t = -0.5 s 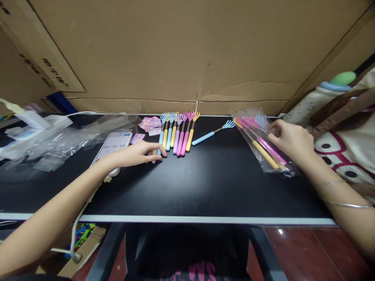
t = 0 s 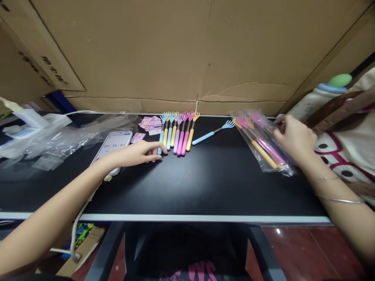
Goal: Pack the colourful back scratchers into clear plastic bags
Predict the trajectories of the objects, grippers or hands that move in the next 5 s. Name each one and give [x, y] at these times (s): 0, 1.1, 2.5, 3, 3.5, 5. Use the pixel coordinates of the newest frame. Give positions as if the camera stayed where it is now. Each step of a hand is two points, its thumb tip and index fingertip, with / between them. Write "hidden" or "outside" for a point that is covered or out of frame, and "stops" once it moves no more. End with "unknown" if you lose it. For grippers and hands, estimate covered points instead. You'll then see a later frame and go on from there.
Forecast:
bagged pink back scratcher: [275, 133] [281, 143] stops
right hand: [275, 128]/[275, 125] [236, 141]/[233, 136] [208, 147]/[200, 139] [215, 155]/[205, 147] stops

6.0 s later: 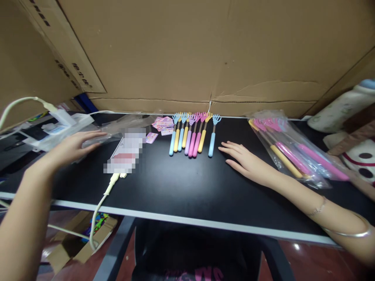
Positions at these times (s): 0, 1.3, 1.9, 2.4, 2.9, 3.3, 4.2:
clear plastic bag: hidden [224, 157] [227, 165] [226, 169] [224, 169] [224, 163] [242, 156]
right hand: [226, 160]/[217, 150] [246, 141]/[247, 144] [242, 143]/[245, 145] [238, 147]/[240, 149] [238, 148]/[240, 151] [239, 148]/[243, 151] [270, 123]/[268, 119]

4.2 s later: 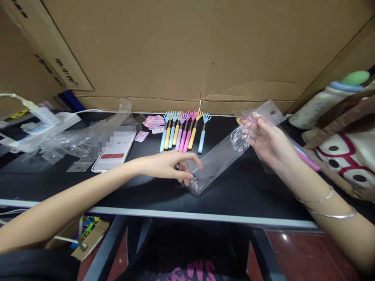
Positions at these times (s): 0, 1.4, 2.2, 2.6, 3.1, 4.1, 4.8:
clear plastic bag: [229, 151] [214, 146] [217, 129] [209, 139] [204, 143] [202, 142] [200, 138]
left hand: [195, 178]/[200, 171] [195, 151]/[206, 130] [188, 135]/[197, 118] [181, 146]/[193, 135] [176, 153]/[188, 141] [176, 149]/[182, 131] [177, 149]/[181, 134]
right hand: [254, 120]/[252, 116] [223, 157]/[224, 158] [248, 124]/[251, 124] [235, 133]/[236, 133] [231, 136]/[231, 133] [227, 138]/[230, 133] [239, 129]/[227, 133]

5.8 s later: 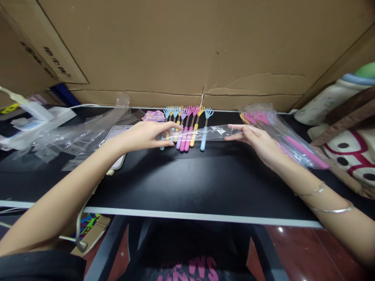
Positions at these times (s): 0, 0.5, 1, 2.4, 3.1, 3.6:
blue back scratcher: [206, 129] [206, 129] [206, 129] [206, 129] [205, 128] [233, 133]
right hand: [242, 126]/[227, 127] [239, 127]/[225, 127] [238, 128]/[223, 128] [247, 122]/[235, 126] [209, 137]/[204, 138] [233, 138]/[237, 136]

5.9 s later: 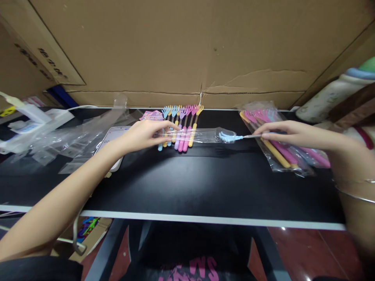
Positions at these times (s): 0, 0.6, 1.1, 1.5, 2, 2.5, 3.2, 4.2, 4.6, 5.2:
blue back scratcher: [251, 136] [242, 137] [231, 140] [225, 141] [220, 143] [221, 138] [213, 141] [209, 144] stops
clear plastic bag: [198, 136] [198, 137] [200, 139] [200, 140] [198, 141] [198, 138] [199, 140] stops
left hand: [173, 138]/[176, 130] [174, 140]/[177, 133] [173, 142]/[178, 135] [173, 143]/[179, 133] [176, 146]/[181, 136] [174, 144]/[180, 135] [176, 146]/[181, 134] [178, 154]/[185, 139] [181, 156]/[188, 140] [173, 156]/[183, 133]
right hand: [262, 135]/[253, 138] [250, 138]/[244, 138] [239, 143]/[234, 141] [237, 144]/[241, 136] [231, 149]/[231, 140] [233, 141]/[234, 135] [229, 144]/[232, 136] [226, 147]/[229, 138] stops

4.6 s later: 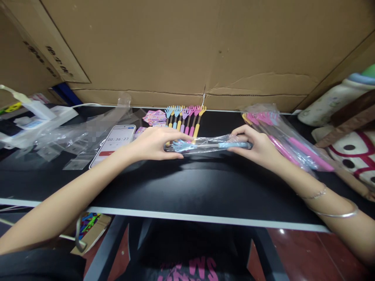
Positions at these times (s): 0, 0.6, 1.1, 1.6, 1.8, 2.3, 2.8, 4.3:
blue back scratcher: [211, 145] [211, 145] [214, 140] [209, 142] [212, 138] [215, 136] [215, 136] [216, 132]
clear plastic bag: [204, 144] [202, 143] [202, 138] [202, 139] [202, 134] [202, 133] [203, 134] [208, 131]
left hand: [183, 156]/[191, 141] [176, 156]/[186, 133] [173, 143]/[184, 130] [176, 148]/[185, 133] [173, 143]/[181, 126] [172, 144]/[179, 128] [177, 144]/[183, 132] [179, 144]/[184, 135]
right hand: [227, 149]/[233, 139] [229, 150]/[232, 137] [230, 145]/[236, 135] [230, 151]/[234, 136] [231, 148]/[236, 130] [235, 141]/[241, 127] [238, 139]/[241, 125] [260, 118]/[245, 123]

